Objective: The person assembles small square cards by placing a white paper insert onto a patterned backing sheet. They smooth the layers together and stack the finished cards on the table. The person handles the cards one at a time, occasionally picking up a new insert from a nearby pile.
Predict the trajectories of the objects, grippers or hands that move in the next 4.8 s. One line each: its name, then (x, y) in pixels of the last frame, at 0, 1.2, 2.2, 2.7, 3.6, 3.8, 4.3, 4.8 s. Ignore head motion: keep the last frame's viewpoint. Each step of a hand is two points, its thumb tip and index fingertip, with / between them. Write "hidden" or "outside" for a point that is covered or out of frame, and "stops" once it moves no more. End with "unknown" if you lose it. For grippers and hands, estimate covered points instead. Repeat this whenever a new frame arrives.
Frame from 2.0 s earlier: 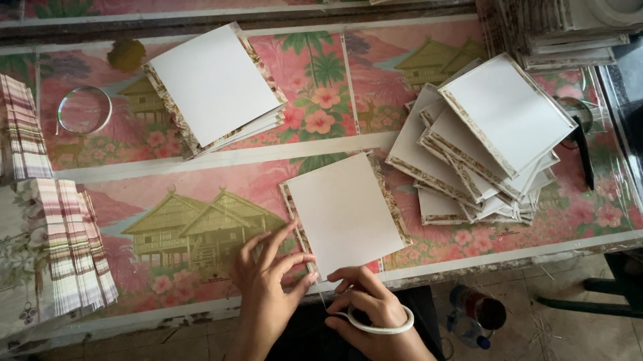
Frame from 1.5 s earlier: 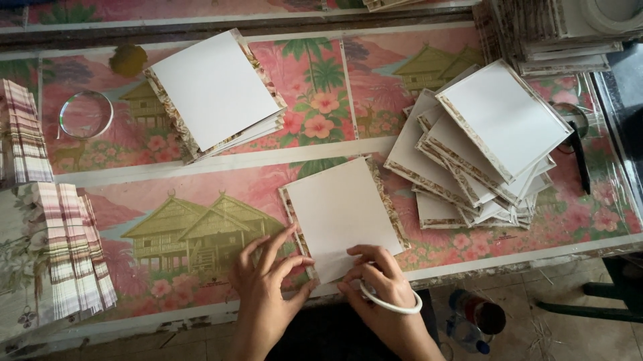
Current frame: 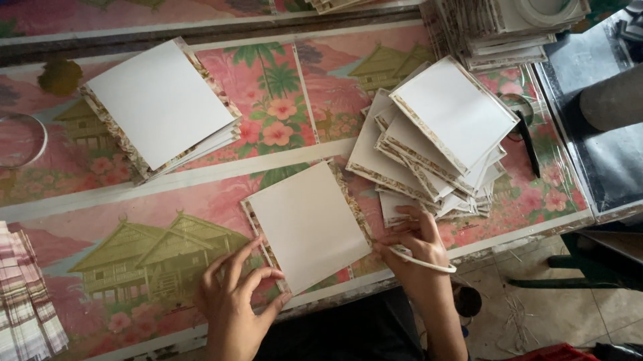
white square card with patterned edges: (306, 227) (310, 218) (307, 221) (294, 212) (299, 208) (311, 242) (435, 162) (410, 133)
white square card with patterned edges: (159, 104) (159, 104) (159, 104) (159, 104) (159, 104) (159, 104) (162, 106) (280, 206)
thin white tape roll: (422, 261) (357, 314) (424, 252) (388, 280) (417, 337) (414, 319) (515, 251) (427, 290)
left hand: (288, 294)/(280, 284) (290, 290)/(279, 276) (287, 291)/(280, 287) (249, 273)/(238, 257) (348, 259)/(333, 225) (361, 309)/(349, 259) (241, 193)/(207, 161) (308, 290)/(297, 249)
right hand: (377, 245)/(383, 244) (308, 288)/(309, 285) (375, 238)/(381, 237) (353, 256)/(360, 255) (379, 295)/(381, 297) (380, 300)/(385, 286) (470, 219)/(504, 208) (384, 254)/(383, 247)

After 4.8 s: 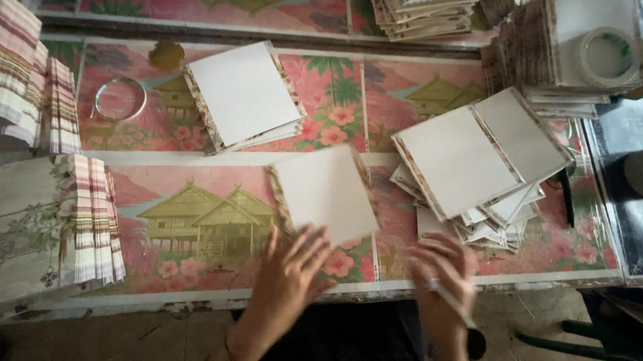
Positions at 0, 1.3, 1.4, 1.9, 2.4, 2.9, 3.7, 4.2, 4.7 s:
white square card with patterned edges: (325, 199) (331, 210) (330, 209) (330, 210) (334, 214) (330, 210) (331, 210) (330, 211) (334, 205)
thin white tape roll: (450, 301) (418, 270) (441, 262) (432, 262) (368, 297) (377, 309) (393, 276) (444, 238) (424, 264)
left hand: (336, 279)/(332, 240) (301, 268)/(295, 260) (300, 267)/(294, 259) (300, 267)/(295, 258) (315, 254)/(309, 240) (318, 273)/(308, 253) (325, 273)/(307, 258) (324, 276)/(306, 259) (294, 257)/(281, 235)
right hand: (414, 260)/(414, 253) (365, 256)/(371, 246) (389, 247)/(397, 243) (395, 242)/(400, 242) (329, 277)/(332, 276) (336, 279)/(335, 272) (345, 260)/(346, 250) (396, 224)/(402, 221) (404, 238)/(400, 238)

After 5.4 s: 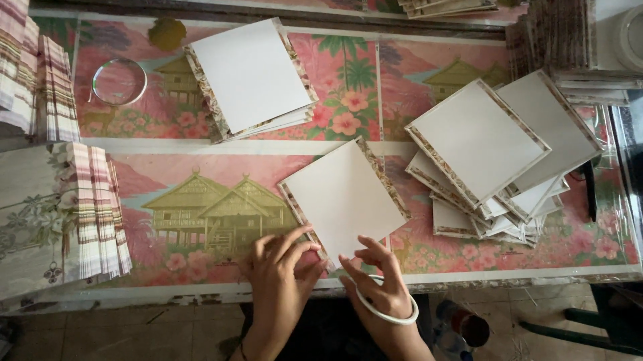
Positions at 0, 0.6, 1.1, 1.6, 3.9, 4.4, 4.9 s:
white square card with patterned edges: (344, 204) (345, 202) (342, 203) (341, 204) (358, 208) stops
thin white tape roll: (386, 302) (385, 285) (454, 242) (453, 235) (362, 288) (358, 300) (366, 300)
left hand: (327, 261)/(318, 252) (330, 271)/(319, 253) (333, 267)/(318, 253) (331, 269)/(317, 256) (365, 331)/(362, 311) (312, 246)/(308, 234) (315, 260)/(315, 233)
right hand: (342, 278)/(341, 258) (341, 261)/(344, 261) (402, 227)/(405, 222) (410, 218)/(415, 217) (322, 275)/(323, 266) (312, 284)/(315, 259) (326, 276)/(324, 265)

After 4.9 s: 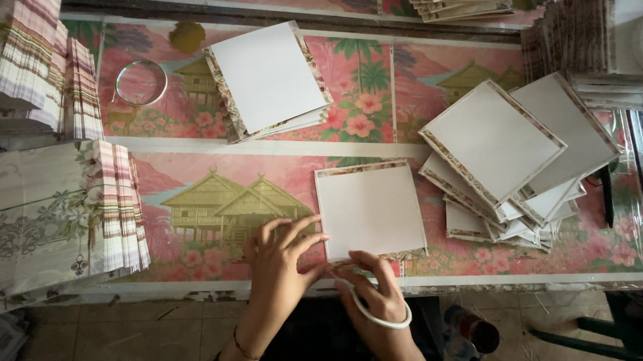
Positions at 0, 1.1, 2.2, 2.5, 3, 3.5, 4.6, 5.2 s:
white square card with patterned edges: (370, 213) (368, 216) (358, 206) (361, 208) (361, 218) (408, 249) (537, 148) (537, 148)
white square card with patterned edges: (267, 78) (267, 78) (267, 78) (267, 78) (267, 78) (267, 78) (355, 192) (362, 210)
thin white tape roll: (381, 308) (479, 279) (454, 302) (445, 326) (452, 332) (493, 314) (485, 292) (381, 283)
left hand: (329, 266)/(329, 239) (333, 276)/(314, 252) (395, 261)/(400, 220) (399, 266)/(399, 221) (395, 293)/(402, 234) (348, 274)/(366, 233) (360, 260)/(357, 231) (313, 259)/(315, 246)
right hand: (340, 283)/(339, 271) (425, 257)/(431, 255) (418, 268)/(417, 265) (414, 286)/(414, 283) (424, 306)/(430, 291) (452, 289)/(477, 275) (447, 256)/(442, 248) (338, 264)/(337, 263)

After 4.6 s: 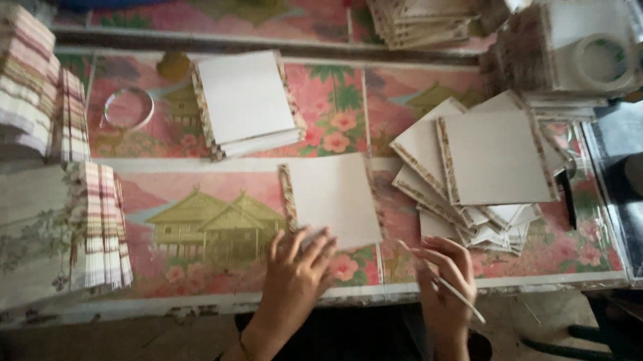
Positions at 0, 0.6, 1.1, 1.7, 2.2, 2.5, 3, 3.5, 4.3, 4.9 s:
white square card with patterned edges: (332, 204) (339, 220) (340, 219) (339, 218) (338, 220) (337, 220) (336, 221) (334, 217) (350, 231) (345, 228)
thin white tape roll: (454, 293) (359, 291) (356, 289) (356, 293) (440, 278) (434, 278) (390, 305) (369, 319) (443, 305) (360, 352)
left hand: (339, 269)/(335, 241) (295, 270)/(296, 257) (293, 271)/(297, 259) (301, 273)/(298, 259) (301, 272)/(296, 261) (301, 271)/(296, 261) (316, 254)/(300, 237) (300, 243)/(290, 222) (340, 265)/(354, 235) (340, 266)/(351, 235)
right hand: (419, 260)/(414, 253) (318, 274)/(317, 273) (313, 274)/(315, 272) (317, 269)/(318, 258) (399, 260)/(403, 260) (394, 260)/(397, 260) (358, 283)/(358, 278) (331, 288)/(327, 281) (404, 269)/(403, 267) (305, 352)/(303, 358)

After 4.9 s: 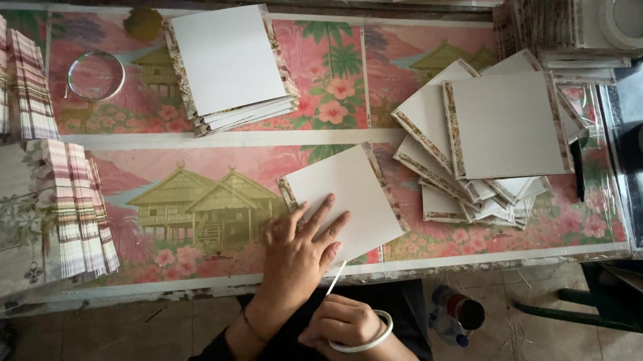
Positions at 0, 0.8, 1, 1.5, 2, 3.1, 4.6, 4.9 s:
white square card with patterned edges: (344, 206) (339, 204) (337, 203) (321, 195) (321, 195) (340, 199) stops
thin white tape roll: (361, 332) (379, 342) (393, 340) (454, 269) (431, 247) (369, 300) (382, 281) (385, 281)
left hand: (339, 244)/(350, 212) (324, 273)/(316, 245) (310, 268)/(303, 228) (283, 255)/(277, 206) (282, 254)/(277, 206) (319, 253)/(308, 233) (322, 264)/(311, 241) (323, 264)/(309, 242)
right hand: (304, 334)/(302, 339) outside outside (400, 239)/(403, 238) (390, 231)/(394, 234) (326, 269)/(327, 265) (334, 260)/(336, 256) (341, 257)/(340, 248)

